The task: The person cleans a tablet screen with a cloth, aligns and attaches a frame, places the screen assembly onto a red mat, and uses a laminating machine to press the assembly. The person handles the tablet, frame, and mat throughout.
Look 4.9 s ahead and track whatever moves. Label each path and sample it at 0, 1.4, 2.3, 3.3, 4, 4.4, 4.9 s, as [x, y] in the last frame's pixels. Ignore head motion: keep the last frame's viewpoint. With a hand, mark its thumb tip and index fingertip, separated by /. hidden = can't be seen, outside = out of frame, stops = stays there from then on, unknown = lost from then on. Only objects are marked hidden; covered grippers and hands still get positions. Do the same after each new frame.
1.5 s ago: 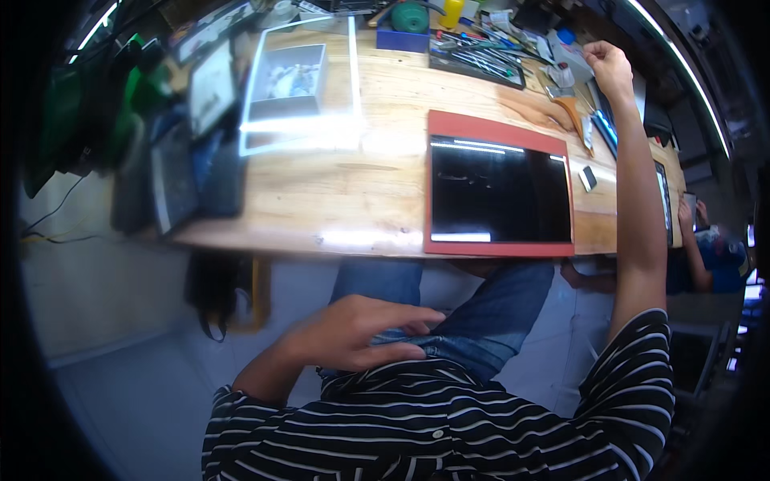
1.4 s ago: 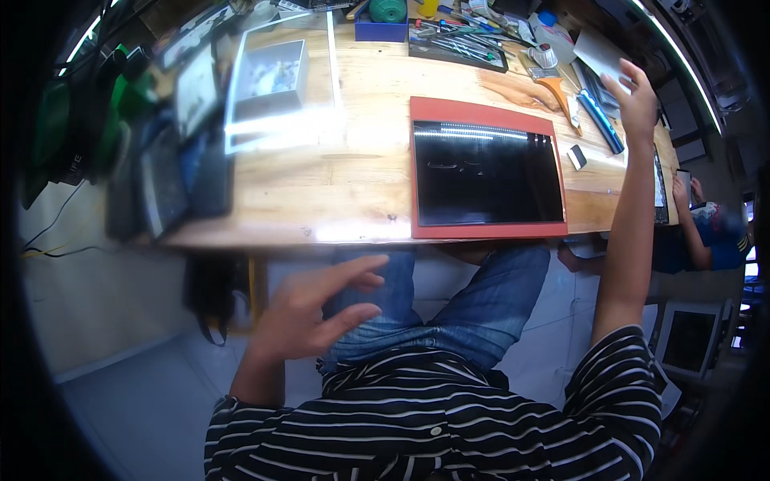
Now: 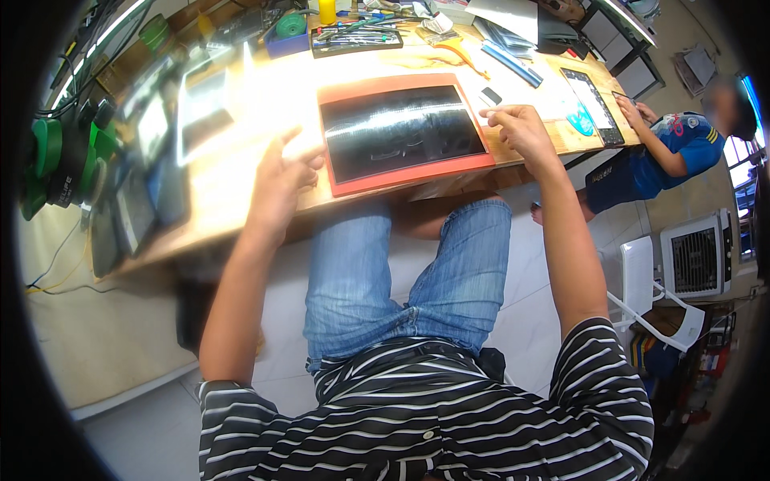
black tablet display panel: [401, 132] [403, 180] [341, 115] [347, 99] [343, 180] [342, 182] [335, 157]
white cleaning cloth: hidden hidden [506, 40] [482, 61] [414, 178] [431, 185] [525, 133]
left hand: [306, 170]/[298, 131] [235, 176]/[246, 157] [220, 154]/[300, 98] [248, 92]/[309, 67] [264, 131]/[315, 124] [254, 132]/[302, 124] [222, 144]/[282, 125]
right hand: [491, 118]/[482, 119] [501, 216]/[476, 180] [504, 42]/[498, 53] [486, 62]/[488, 61] [435, 196]/[415, 186] [467, 196]/[440, 184] [534, 120]/[525, 115]

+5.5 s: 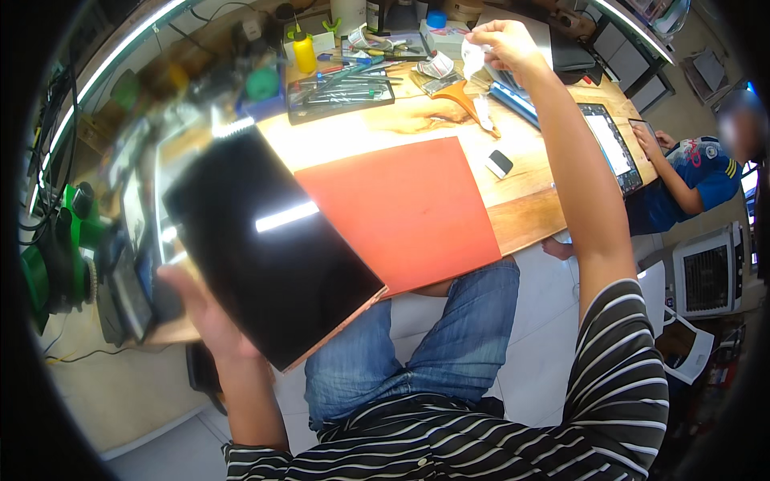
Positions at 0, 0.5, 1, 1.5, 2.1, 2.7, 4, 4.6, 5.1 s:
black tablet display panel: [272, 244] [275, 230] [284, 212] [334, 203] [489, 246] [588, 240] [532, 208] stops
white cleaning cloth: [473, 58] [443, 28] [455, 38] hidden hidden hidden hidden hidden hidden
small black and white block: [499, 164] [499, 164] [499, 164] [499, 164] [499, 164] [496, 140] [395, 44] hidden hidden
left hand: [160, 269]/[219, 218] [170, 256]/[222, 204] [171, 256]/[224, 190] [206, 239]/[271, 175] [399, 246]/[470, 204] [491, 156]/[503, 139] [387, 49]/[398, 20] [309, 244]/[268, 192] [182, 241]/[189, 199]
right hand: [468, 36]/[471, 38] [442, 32]/[458, 35] [457, 42]/[462, 38] [529, 135]/[486, 134] [564, 276]/[545, 258] [611, 294]/[607, 280] [588, 277]/[568, 255] [503, 314]/[505, 311] [463, 330]/[513, 302]

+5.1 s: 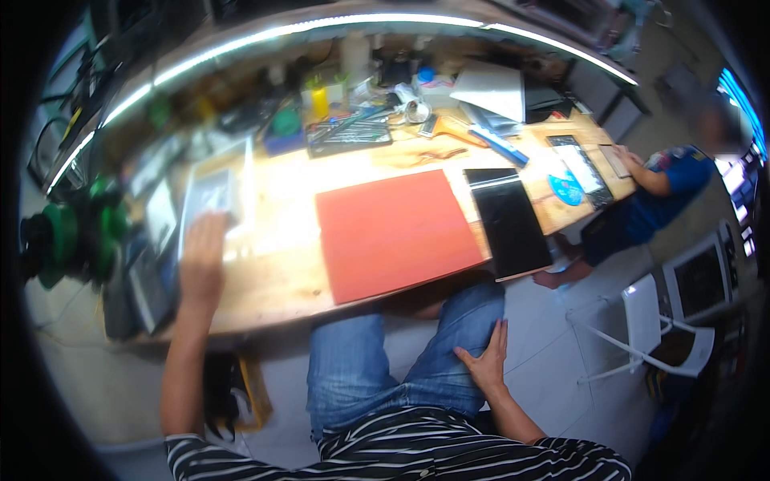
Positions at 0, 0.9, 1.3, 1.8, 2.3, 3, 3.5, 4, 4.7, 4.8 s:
clear glass panel with black frame: [219, 196] [335, 265] [332, 249] [305, 246] [314, 250] [358, 277] [352, 260] [340, 237] [331, 232] [331, 232]
left hand: [203, 249]/[216, 212] [267, 286]/[280, 266] [248, 271]/[273, 249] [208, 285]/[228, 255] [239, 347]/[222, 306] [235, 296]/[264, 274] [275, 288]/[289, 268] [287, 258]/[301, 241] [294, 257]/[305, 230] [295, 257]/[304, 231]
right hand: [458, 348]/[503, 319] [377, 361]/[372, 353] [345, 340]/[339, 325] [368, 371]/[362, 359] [359, 307]/[332, 293] [369, 212]/[373, 232] [363, 146]/[364, 150] [350, 270]/[345, 262] [334, 294]/[327, 289] [333, 294]/[325, 290]

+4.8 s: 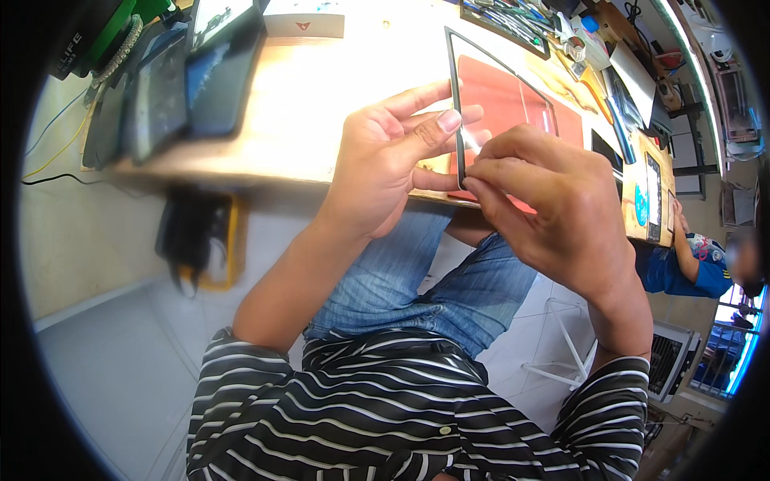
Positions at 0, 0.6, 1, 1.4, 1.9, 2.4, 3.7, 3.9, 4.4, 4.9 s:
clear glass panel with black frame: [505, 111] [527, 124] [511, 119] [510, 125] [499, 117] [500, 110] [494, 135] [491, 137] [467, 161] [444, 164]
clear protective film: hidden hidden hidden hidden hidden hidden [486, 147] [491, 150] [486, 171] [502, 169]
left hand: [455, 114]/[456, 88] [421, 109]/[420, 81] [436, 115]/[435, 90] [426, 116]/[431, 91] [437, 115]/[435, 91] [439, 118]/[436, 90] [397, 143]/[399, 103] [388, 149]/[390, 106] [350, 178]/[352, 131] [314, 191]/[312, 143]
right hand: [486, 187]/[484, 178] [468, 192]/[467, 173] [472, 187]/[477, 185] [460, 187]/[474, 190] [470, 184]/[477, 179] [470, 172]/[478, 164] [529, 129]/[535, 135] [534, 125]/[539, 133] [529, 128]/[537, 138] [559, 115]/[561, 127]

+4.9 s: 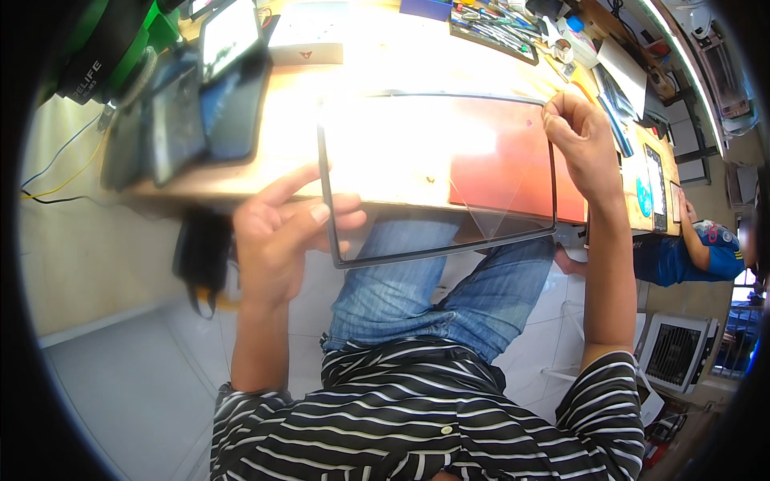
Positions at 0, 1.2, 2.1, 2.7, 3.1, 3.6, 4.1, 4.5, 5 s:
clear glass panel with black frame: [443, 174] [232, 369] [193, 296] [264, 191] [329, 158] [502, 157] [543, 165] stops
clear protective film: [499, 174] [330, 276] [559, 270] [659, 251] [647, 171] hidden hidden hidden hidden
left hand: [325, 206]/[321, 163] [179, 398]/[169, 369] [131, 345]/[128, 319] [130, 265]/[125, 227] [152, 244]/[145, 191] [329, 153]/[317, 115] [424, 151]/[417, 121] [430, 148]/[419, 122] [401, 121]/[392, 97]
right hand: [547, 117]/[551, 128] [416, 248]/[415, 256] [574, 278]/[572, 284] [693, 235]/[684, 235] [659, 156]/[660, 163] [645, 268]/[640, 267] [541, 299]/[530, 294] [612, 278]/[602, 252] [613, 269]/[605, 246]

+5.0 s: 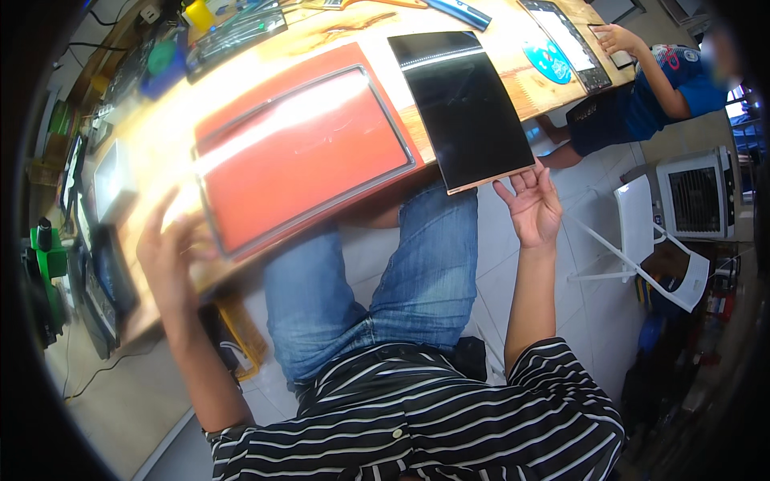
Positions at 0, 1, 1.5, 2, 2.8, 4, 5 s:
black tablet display panel: [464, 111] [477, 103] [546, 142] [545, 266] [606, 334] [550, 287] [281, 215]
left hand: [181, 213]/[178, 188] [181, 220]/[175, 197] [374, 226]/[400, 174] [386, 147]/[449, 93] [464, 176]/[463, 89] [406, 220]/[396, 182] [228, 241]/[224, 208]
right hand: [552, 171]/[527, 149] [558, 167]/[539, 143] [583, 233]/[570, 195] [598, 306]/[585, 267] [654, 309]/[648, 298] [623, 263]/[630, 256] [494, 196]/[503, 174]

